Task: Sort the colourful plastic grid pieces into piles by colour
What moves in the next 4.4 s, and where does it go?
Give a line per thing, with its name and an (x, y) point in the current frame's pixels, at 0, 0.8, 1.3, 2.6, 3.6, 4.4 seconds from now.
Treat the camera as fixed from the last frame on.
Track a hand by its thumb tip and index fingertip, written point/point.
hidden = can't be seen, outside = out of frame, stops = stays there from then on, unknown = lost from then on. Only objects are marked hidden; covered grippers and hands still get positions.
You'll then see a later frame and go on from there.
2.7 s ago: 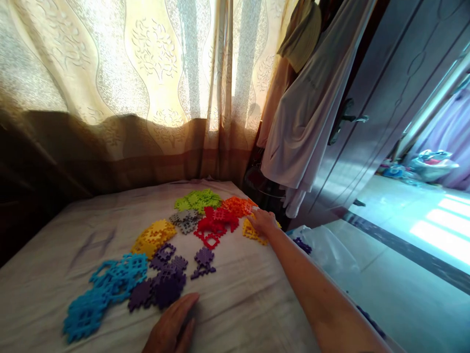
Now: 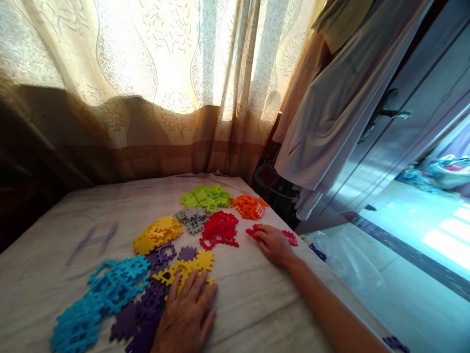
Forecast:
small bunch of yellow grid pieces: (189, 270) (189, 268) (188, 271) (182, 278) (143, 289) (149, 284)
small bunch of red grid pieces: (272, 234) hidden hidden (297, 242) stops
bunch of red grid pieces: (220, 229) (219, 232) (227, 232) (191, 245) (180, 269) (180, 269)
bunch of grey grid pieces: (193, 219) (193, 219) (193, 219) (193, 219) (164, 226) (172, 231)
bunch of orange grid pieces: (245, 206) (245, 206) (245, 206) (245, 206) (245, 206) (229, 215)
bunch of purple grid pieces: (147, 304) (145, 304) (145, 304) (134, 318) (82, 339) (98, 315)
left hand: (207, 307)/(218, 287) (205, 304)/(217, 287) (208, 304)/(217, 287) (204, 304)/(204, 273) (162, 307)/(165, 278) (164, 308)/(168, 279)
right hand: (260, 240)/(252, 236) (217, 214)/(219, 206) (240, 219)/(241, 227) (200, 249)/(196, 243) (166, 233)/(166, 226) (220, 222)/(223, 213)

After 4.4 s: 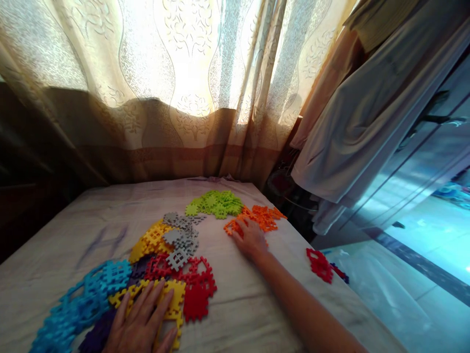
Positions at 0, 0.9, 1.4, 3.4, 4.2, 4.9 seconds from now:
bunch of orange grid pieces: (242, 225) (223, 248) stops
bunch of orange grid pieces: (267, 216) (267, 214) (277, 227) (335, 267) hidden hidden
bunch of green grid pieces: (228, 204) (228, 204) (228, 204) (256, 217) (291, 239) (330, 264)
right hand: (232, 232)/(235, 222) (242, 212)/(248, 205) (269, 231)/(272, 224) (230, 224)/(229, 214) unknown

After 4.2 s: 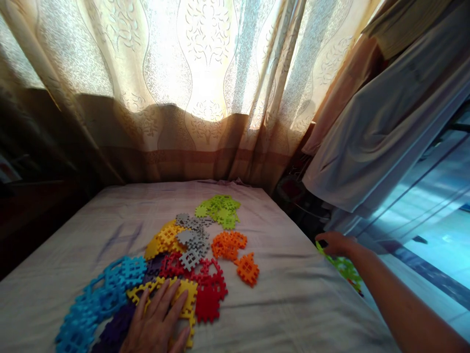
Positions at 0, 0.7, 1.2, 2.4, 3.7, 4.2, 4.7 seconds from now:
small bunch of yellow grid pieces: (169, 294) (170, 295) (172, 294) (168, 295) (176, 340) (171, 336) hidden
bunch of red grid pieces: (202, 281) (202, 281) (202, 281) (202, 281) (202, 281) (211, 308) (206, 324)
bunch of orange grid pieces: (234, 252) (234, 252) (234, 252) (234, 252) (234, 252) (191, 248) (137, 266)
bunch of green grid pieces: (302, 246) (344, 275) hidden hidden hidden hidden hidden
bunch of green grid pieces: (219, 209) (219, 209) (219, 209) (219, 209) (179, 239) (179, 245) hidden
bunch of blue grid pieces: (99, 297) (99, 297) (99, 297) (99, 297) (99, 297) (110, 290) (102, 296)
bunch of purple grid pieces: (117, 328) (117, 328) (117, 328) (117, 328) outside outside hidden
green square grid piece: hidden (249, 229) (358, 301) stops
left hand: (183, 324)/(190, 293) (182, 325)/(188, 293) (182, 322)/(189, 294) (183, 324)/(190, 292) (172, 297)/(169, 269) (112, 324)/(93, 286) (109, 331)/(113, 270)

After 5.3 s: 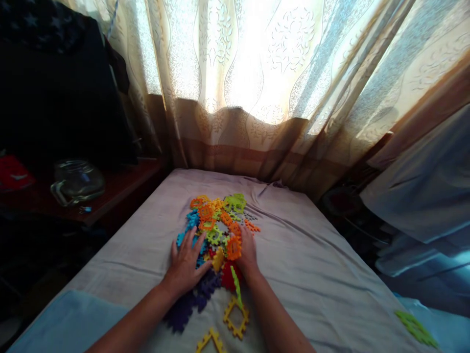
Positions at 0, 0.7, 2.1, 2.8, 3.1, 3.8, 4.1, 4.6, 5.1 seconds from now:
green square grid piece: (416, 328) (416, 328) (416, 328) (431, 329) (387, 299) (258, 265) stops
heap of mixed-colour grid pieces: (217, 245) (208, 248) (199, 231) stops
left hand: (207, 261)/(205, 235) (217, 321)/(229, 277) (200, 270)/(190, 244) (182, 297)/(179, 263) (194, 277)/(186, 252) (193, 272)/(189, 252) (193, 273)/(191, 253) (188, 308)/(190, 280) (183, 320)/(184, 289)
right hand: (232, 237)/(235, 227) (213, 213)/(212, 212) (278, 252)/(281, 237) (367, 291)/(371, 281) (380, 297)/(383, 290) (277, 255)/(271, 243) (323, 297)/(313, 281) outside outside

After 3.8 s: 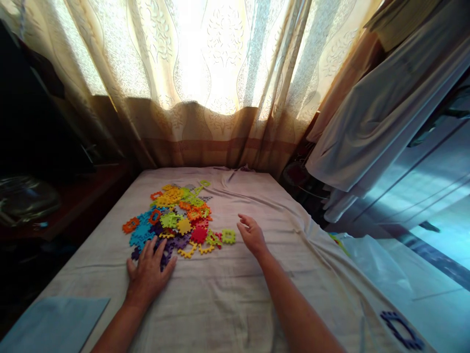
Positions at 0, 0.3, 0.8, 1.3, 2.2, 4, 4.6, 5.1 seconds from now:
left hand: (169, 255)/(164, 240) (168, 255)/(165, 240) (163, 279)/(164, 260) (159, 288)/(160, 268) (179, 272)/(175, 249) (194, 256)/(194, 243) (159, 224)/(160, 221) (166, 206)/(161, 205)
right hand: (239, 223)/(235, 216) (274, 244)/(269, 236) (352, 290)/(335, 267) (378, 306)/(370, 295) (291, 226)/(292, 221) (264, 189)/(265, 186) (201, 210)/(205, 203) unknown

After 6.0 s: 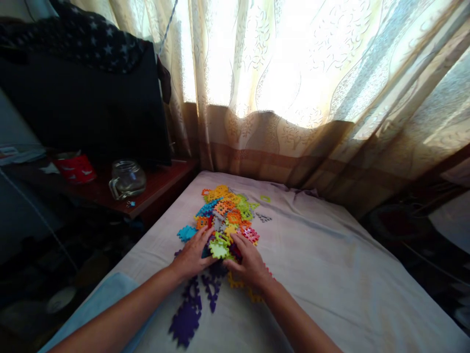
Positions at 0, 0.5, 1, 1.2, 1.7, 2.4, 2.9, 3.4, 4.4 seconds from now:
heap of mixed-colour grid pieces: (222, 235) (222, 238) (221, 239) (223, 239) (221, 241) (230, 248) (222, 246) (230, 250) (234, 243)
left hand: (214, 257)/(215, 229) (193, 322)/(205, 270) (209, 264)/(215, 240) (193, 220)/(192, 209) (201, 190)/(201, 188) (247, 202)/(244, 198) (204, 189)/(201, 187) (226, 202)/(227, 200) (209, 208)/(206, 205)
right hand: (225, 260)/(228, 233) (231, 196)/(238, 196) (233, 234)/(233, 217) (256, 286)/(259, 247) (255, 226)/(257, 215) (261, 219)/(264, 212) (256, 208)/(258, 205) (263, 226)/(265, 217) (273, 243)/(272, 229)

